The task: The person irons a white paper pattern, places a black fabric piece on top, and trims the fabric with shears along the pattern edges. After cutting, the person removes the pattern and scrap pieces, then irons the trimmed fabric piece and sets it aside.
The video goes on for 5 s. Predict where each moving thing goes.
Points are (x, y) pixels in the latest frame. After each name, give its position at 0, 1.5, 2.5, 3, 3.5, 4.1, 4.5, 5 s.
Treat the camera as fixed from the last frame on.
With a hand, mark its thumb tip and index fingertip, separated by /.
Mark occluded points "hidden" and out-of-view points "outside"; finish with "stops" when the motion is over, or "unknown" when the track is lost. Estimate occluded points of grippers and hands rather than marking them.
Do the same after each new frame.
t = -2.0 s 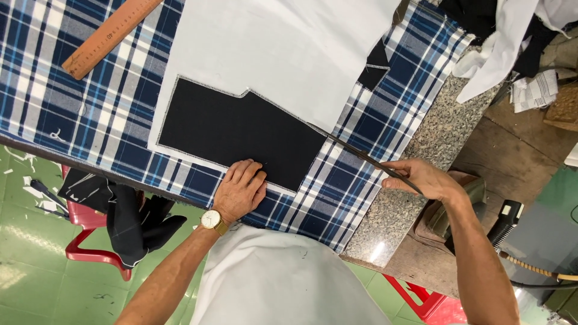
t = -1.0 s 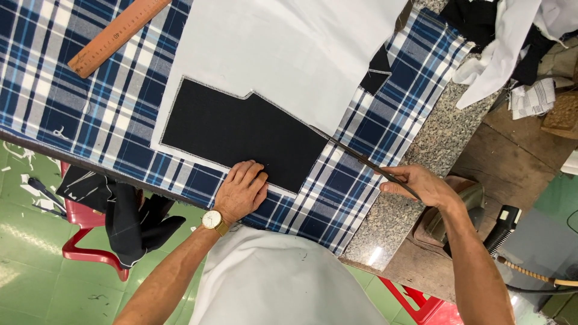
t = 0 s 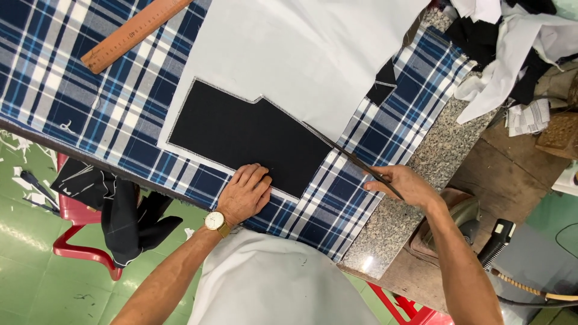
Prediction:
large dark tailor's shears: (354, 160) (335, 142) (321, 132) (320, 131) (336, 105) (322, 67) (321, 64) (324, 75)
right hand: (367, 190)/(370, 174) (348, 170)/(354, 158) (331, 158)/(340, 149) (336, 159)/(341, 150) (358, 125)/(364, 112) (354, 82)/(350, 57) (352, 78)/(349, 47) (353, 94)/(356, 62)

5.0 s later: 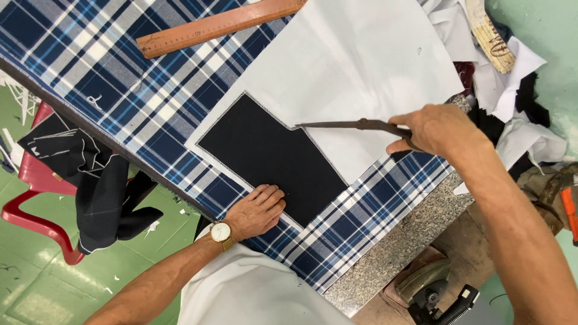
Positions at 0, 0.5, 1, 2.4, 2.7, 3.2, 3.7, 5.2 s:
large dark tailor's shears: (364, 125) (355, 148) (336, 156) (318, 145) (304, 132) (293, 123) (341, 145) (403, 184)
left hand: (282, 212)/(284, 202) (283, 213)/(284, 202) (283, 213)/(283, 202) (283, 214)/(283, 203) (282, 214)/(282, 204) (282, 215)/(281, 205) (283, 218)/(281, 208) (243, 152)/(242, 141)
right hand: (389, 152)/(394, 122) (368, 180)/(375, 163) (344, 190)/(352, 177) (322, 176)/(331, 169) (308, 163)/(318, 157) (290, 152)/(302, 148) (330, 193)/(335, 178) (389, 202)/(398, 194)

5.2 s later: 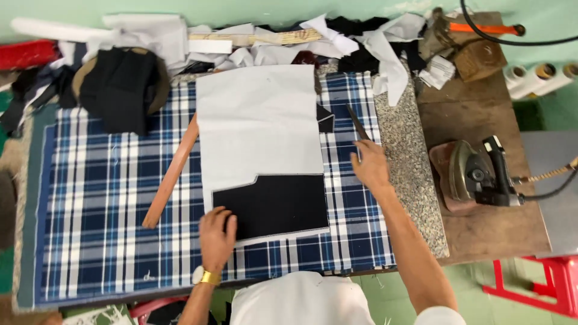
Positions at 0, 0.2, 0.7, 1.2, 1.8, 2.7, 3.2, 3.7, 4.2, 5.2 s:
large dark tailor's shears: (362, 135) (370, 148) stops
large white fabric sheet: (259, 122) (259, 122) (259, 122) (259, 122) (259, 122) (260, 126) (262, 140) (266, 156) (268, 146) (272, 152)
loose black fabric piece with stitched edges: (324, 119) (324, 119) (325, 121) (338, 111) (373, 124) (376, 118) stops
left hand: (233, 217)/(230, 213) (213, 187)/(208, 184) (215, 180)/(209, 176) (215, 180)/(209, 177) (217, 180)/(210, 177) (215, 173)/(210, 174) (206, 187)/(205, 186) (202, 177)/(198, 168) (220, 184)/(222, 167) (214, 149)/(193, 146)
right hand: (353, 154)/(354, 143) (334, 142)/(333, 130) (330, 125)/(325, 118) (361, 107)/(362, 101) (415, 107)/(412, 105) (307, 163)/(320, 160) (314, 168)/(327, 150) (313, 170)/(315, 159) (320, 178)/(313, 162) (319, 142)/(335, 137)

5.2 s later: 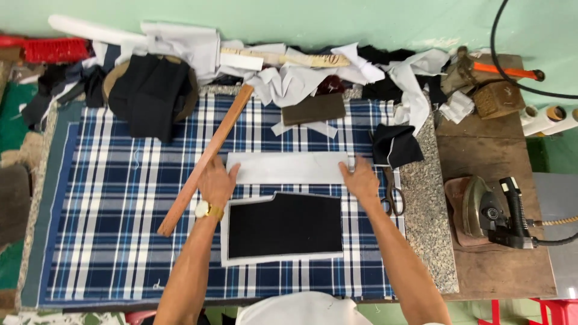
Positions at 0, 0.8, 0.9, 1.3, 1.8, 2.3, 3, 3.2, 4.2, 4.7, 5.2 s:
large white fabric sheet: (289, 168) (297, 161) (299, 134) (294, 46) stops
wooden ruler: (205, 160) (205, 160) (205, 160) (205, 160) (202, 155) (195, 154) (194, 156) (197, 155) (189, 148) stops
crumpled white fabric scrap: (286, 85) (286, 85) (286, 85) (286, 85) (286, 85) (270, 71) (297, 51) (303, 71) stops
small white fabric strip: (320, 127) (320, 127) (320, 127) (320, 127) (320, 127) (320, 127) (320, 127) (320, 127) (314, 160) (303, 163) (338, 89)
small white fabric strip: (283, 127) (283, 127) (283, 127) (283, 127) (283, 127) (283, 127) (283, 127) (283, 127) (290, 133) (306, 158) (341, 87)
left hand: (237, 163)/(217, 157) (253, 154)/(248, 152) (253, 130)/(246, 119) (241, 104)/(236, 101) (202, 164)/(200, 157) (199, 164)/(197, 156) (199, 163)/(198, 157) (198, 162)/(197, 156) (283, 141)/(280, 146) (291, 176)/(290, 175) (228, 154)/(217, 141)
right hand: (340, 164)/(355, 160) (341, 163)/(349, 157) (342, 137)/(347, 135) (341, 121)/(348, 108) (291, 136)/(289, 121) (262, 80)/(267, 70) (326, 73)/(332, 53) (320, 107)/(322, 104) (313, 168)/(313, 168) (300, 160)/(298, 166) (334, 88)/(331, 102)

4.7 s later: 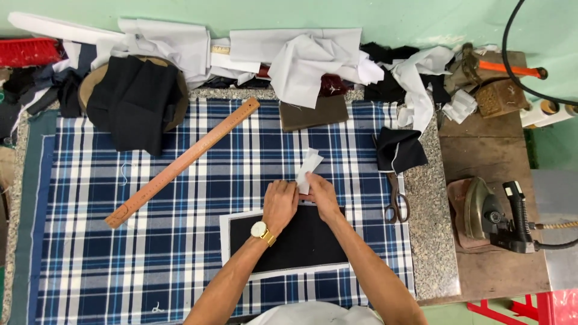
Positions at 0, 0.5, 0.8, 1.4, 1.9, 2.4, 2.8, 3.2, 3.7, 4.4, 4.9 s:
loose black fabric piece with stitched edges: (400, 150) (400, 150) (400, 150) (400, 150) (400, 150) (400, 144) (410, 186) (378, 255) (353, 251) (291, 231) (298, 248)
wooden ruler: (183, 162) (185, 161) (185, 158) (169, 152) stops
small white fabric strip: (307, 172) (343, 92) (353, 102) stops
small white fabric strip: (311, 166) (346, 90) (365, 103) stops
left hand: (297, 189)/(295, 187) (228, 167)/(216, 155) (181, 173)/(173, 160) (224, 203)/(211, 193) (247, 246)/(227, 232) (250, 271)/(231, 257) (287, 244)/(276, 225) (340, 243)/(344, 227) (303, 251)/(305, 244) (243, 257)/(248, 249) (232, 251)/(239, 246)
right hand: (306, 173)/(303, 177) (342, 96)/(337, 108) (296, 141)/(305, 120) (330, 183)/(333, 171) (362, 228)/(367, 219) (381, 161)/(393, 149) (421, 156)/(425, 156) (372, 264)/(365, 245) (359, 261)/(346, 245) (344, 244)/(340, 240) (366, 233)/(356, 228)

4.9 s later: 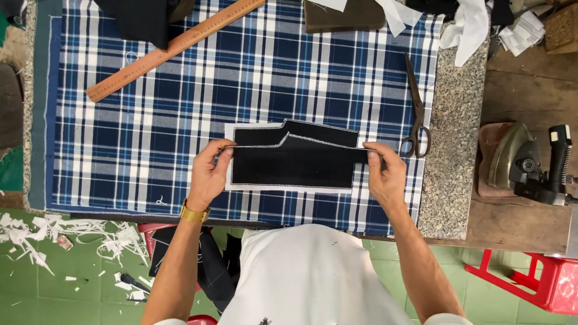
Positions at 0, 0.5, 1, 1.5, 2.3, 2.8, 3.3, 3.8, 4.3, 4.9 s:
steam iron with black handle: (527, 166) (527, 166) (527, 166) (527, 166) (527, 166) (527, 166) (527, 166) (532, 167) (503, 210) (294, 168)
left hand: (229, 149)/(236, 145) (248, 149)/(235, 142) (239, 161)/(234, 161) (240, 162)/(234, 162) (281, 162)/(275, 138) (282, 163)/(276, 139) (284, 163)/(278, 140) (285, 162)/(278, 139) (280, 162)/(274, 139) (244, 157)/(237, 136)
right hand: (374, 151)/(364, 144) (344, 148)/(358, 133) (346, 163)/(358, 144) (343, 162)/(355, 149) (343, 153)/(360, 133) (357, 166)/(369, 148) (549, 162)/outside (544, 142)/(551, 146) (505, 189)/(521, 181) (256, 157)/(275, 151)

